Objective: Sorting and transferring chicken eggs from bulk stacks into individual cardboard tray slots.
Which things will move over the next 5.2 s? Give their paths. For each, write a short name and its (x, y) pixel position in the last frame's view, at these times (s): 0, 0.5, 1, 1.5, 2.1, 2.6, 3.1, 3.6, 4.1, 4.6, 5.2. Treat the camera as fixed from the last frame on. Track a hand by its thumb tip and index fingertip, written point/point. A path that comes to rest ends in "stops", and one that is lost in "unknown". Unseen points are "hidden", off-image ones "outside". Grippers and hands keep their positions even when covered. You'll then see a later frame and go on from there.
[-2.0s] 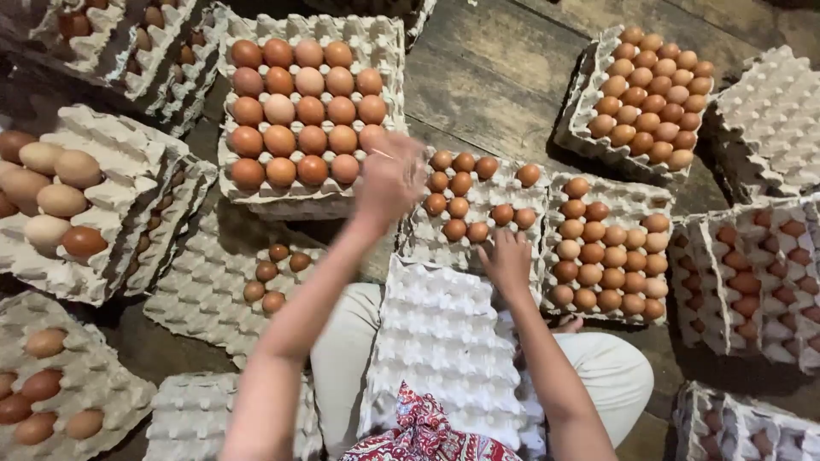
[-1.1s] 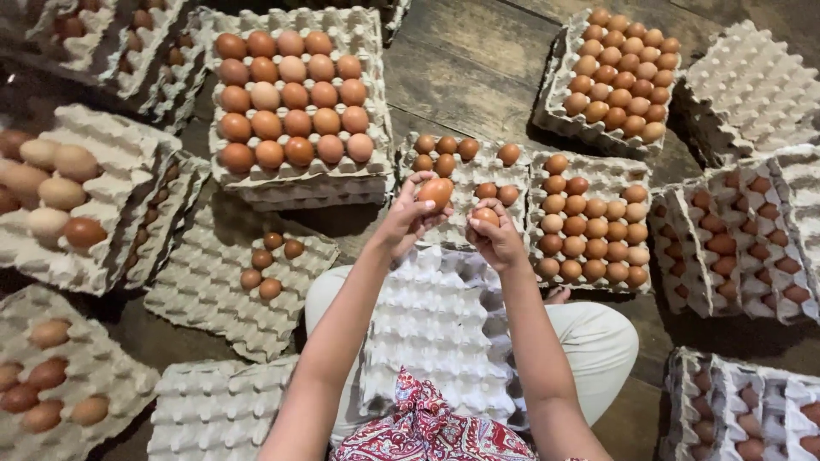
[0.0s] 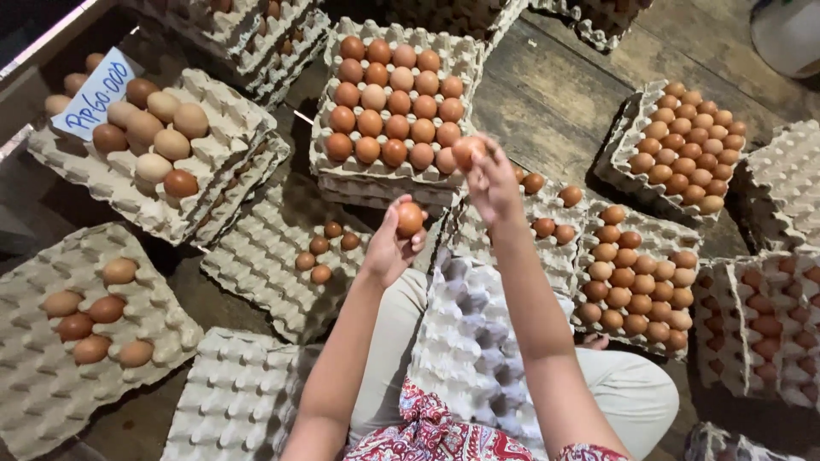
brown egg: (409, 219) (399, 233) (392, 196) (423, 143) (459, 41) stops
brown egg: (468, 152) (449, 66) stops
brown egg: (497, 187) (497, 187) (497, 187) (497, 187) (497, 187) (497, 187) (497, 187) (497, 188) (488, 177) (454, 71) (426, 40)
left hand: (392, 207)/(406, 198) (391, 222)/(398, 216) (375, 193)/(379, 184) (413, 154)/(422, 142) (406, 160)/(408, 140) (405, 162)/(409, 143) (408, 163)/(412, 144) (406, 161)/(409, 143) (404, 160)/(406, 143) (402, 159)/(406, 142) (408, 162)/(406, 139)
right hand: (476, 153)/(479, 136) (439, 70)/(449, 57) (431, 121)/(440, 128) (433, 137)/(419, 150) (455, 48)/(464, 33) (493, 57)/(500, 46) (489, 186)/(497, 181) (484, 195)/(497, 176) (497, 164)/(495, 161) (448, 74)/(469, 56) (436, 42)/(427, 34)

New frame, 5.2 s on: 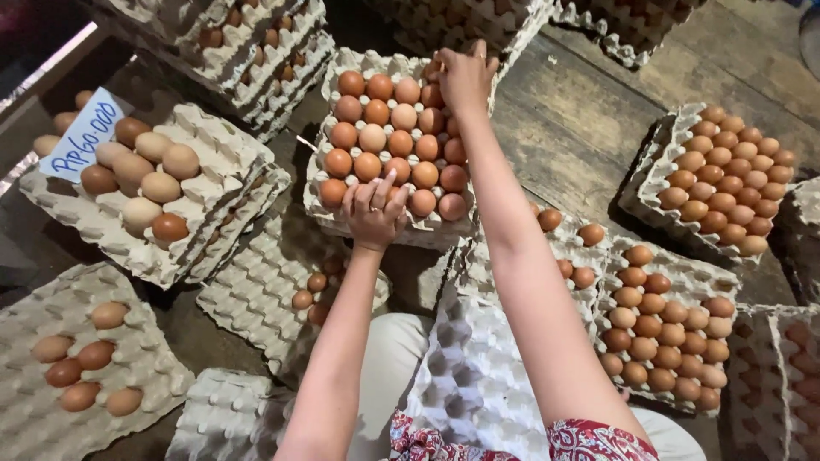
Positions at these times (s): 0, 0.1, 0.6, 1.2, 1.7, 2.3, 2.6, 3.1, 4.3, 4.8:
dark brown egg: (510, 279) (510, 279) (510, 279) (518, 275) (569, 293) (594, 304) (575, 292) (517, 193) (415, 37) (384, 61)
pinkish brown egg: (583, 277) (583, 277) (583, 277) (583, 277) (583, 277) (594, 271) (580, 263) (519, 156) (419, 67) (419, 67)
right hand: (445, 70)/(435, 62) (444, 72)/(435, 59) (528, 218)/(526, 221) (509, 275)/(527, 263) (570, 269)/(563, 277) (592, 278)/(603, 261) (607, 263)/(569, 259) (545, 147)/(500, 151) (418, 48)/(417, 44) (384, 63)/(381, 53)

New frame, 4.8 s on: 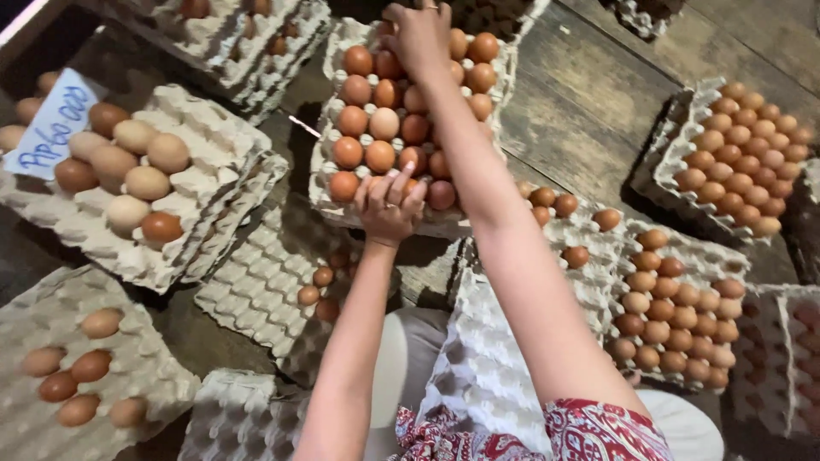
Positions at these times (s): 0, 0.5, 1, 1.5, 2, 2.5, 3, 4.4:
white egg tray: (487, 359) (487, 359) (487, 359) (487, 359) (487, 359) (487, 359) (496, 368) outside
brown egg: (523, 191) (521, 189) (520, 188) (374, 19) (358, 28) (373, 24) stops
left hand: (421, 201)/(425, 182) (426, 208)/(427, 182) (425, 205)/(430, 183) (428, 211)/(431, 184) (430, 204)/(427, 185) (424, 200)/(421, 179) (432, 215)/(423, 189) outside
right hand: (387, 34)/(383, 23) (435, 37)/(431, 11) (513, 196)/(519, 179) (375, 26)/(379, 18) (349, 27)/(345, 20) (555, 242)/(566, 227) (599, 371)/(617, 343) outside/(355, 415)

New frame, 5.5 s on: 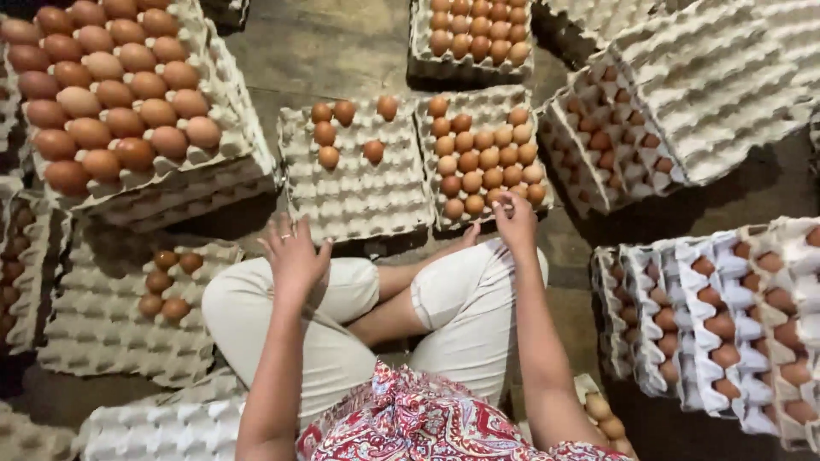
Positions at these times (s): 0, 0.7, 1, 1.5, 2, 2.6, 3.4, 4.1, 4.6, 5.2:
white egg tray: (167, 435) (167, 435) (167, 435) (167, 435) (167, 435) (167, 435) outside outside (70, 43) (67, 69)
grey cardboard egg tray: (354, 166) (353, 169) (357, 171) (359, 169) (366, 182) (372, 300) (374, 334) (378, 339) (379, 319) (380, 317)
left hand: (329, 244)/(304, 219) (307, 203)/(284, 197) (311, 192)/(291, 188) (312, 190)/(292, 174) (308, 207)/(288, 184) (313, 341)/(287, 312) (282, 441)/(224, 397) (135, 337)/(135, 293) (214, 100)/(245, 59) (221, 146)/(222, 93)
right hand: (493, 201)/(499, 191) (421, 196)/(427, 174) (406, 182)/(420, 163) (414, 175)/(421, 146) (428, 191)/(436, 157) (446, 322)/(459, 287) (439, 349)/(451, 315) (456, 293)/(457, 295) (465, 292)/(465, 296) (456, 278)/(457, 281)

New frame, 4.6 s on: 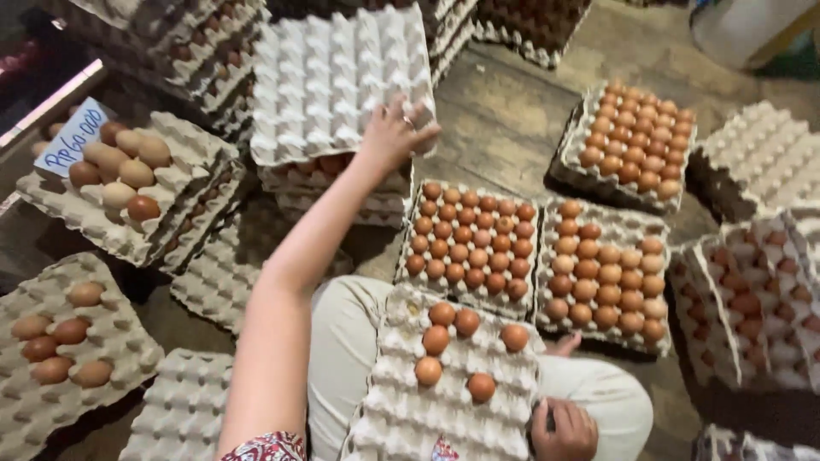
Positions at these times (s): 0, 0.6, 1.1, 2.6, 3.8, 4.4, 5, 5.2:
white egg tray: (342, 85) (328, 99) (325, 105) stops
grey cardboard egg tray: (448, 384) (450, 383) (444, 399) (447, 403) (448, 362) (448, 381) (446, 381) (443, 370)
brown egg: (442, 314) (442, 314) (442, 314) (425, 245) hidden (338, 84) stops
brown egg: (466, 321) (466, 321) (466, 321) (466, 321) hidden hidden (441, 281) (398, 218)
left hand: (401, 147)/(439, 127) (388, 181)/(408, 145) (422, 222)/(425, 195) (423, 240)/(434, 245) (349, 109)/(351, 78) (450, 335)/(465, 321) (443, 293)/(446, 267) (408, 231)/(404, 205)
right hand: (549, 397)/(546, 403) (542, 380)/(542, 383) (544, 395)/(543, 405) (543, 398)/(541, 402) (523, 389)/(532, 397) (514, 394)/(529, 401) (509, 376)/(530, 359) (509, 369)/(532, 346)

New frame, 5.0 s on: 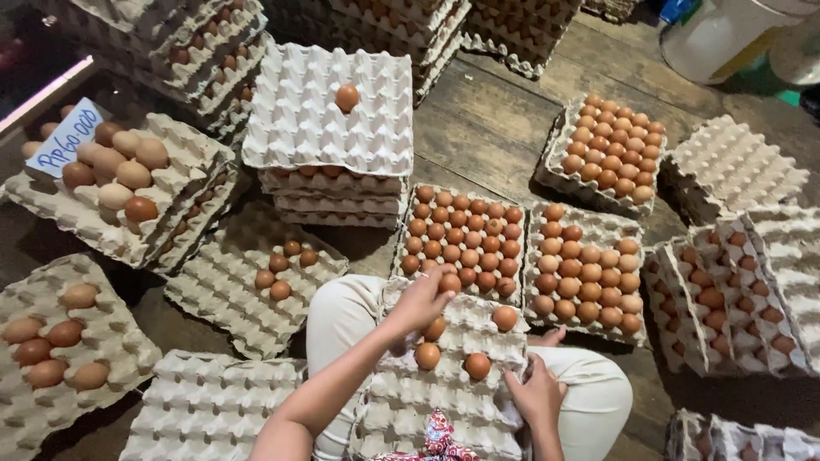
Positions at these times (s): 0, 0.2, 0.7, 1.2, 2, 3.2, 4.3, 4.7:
grey cardboard egg tray: (448, 378) (444, 367) (444, 351) (436, 353) (434, 363) (436, 354) (428, 361) (429, 355)
brown egg: (450, 283) (412, 225) (351, 110) (343, 116) stops
brown egg: (434, 328) (434, 328) (434, 328) (434, 328) (441, 288) (374, 118) stops
brown egg: (504, 318) (504, 318) (504, 318) (504, 318) (504, 318) (504, 318) (516, 279) (497, 283)
left hand: (451, 294)/(452, 270) (420, 236)/(414, 212) (355, 122)/(347, 101) (369, 155)/(353, 121) (442, 305)/(452, 276) (382, 124)/(373, 113) (505, 314)/(505, 283) (495, 272)/(494, 280)
right hand: (508, 372)/(526, 355) (507, 365)/(527, 343) (501, 356)/(521, 334) (502, 354)/(519, 330) (495, 358)/(518, 335) (499, 351)/(517, 329) (495, 357)/(514, 334) (488, 345)/(505, 332)

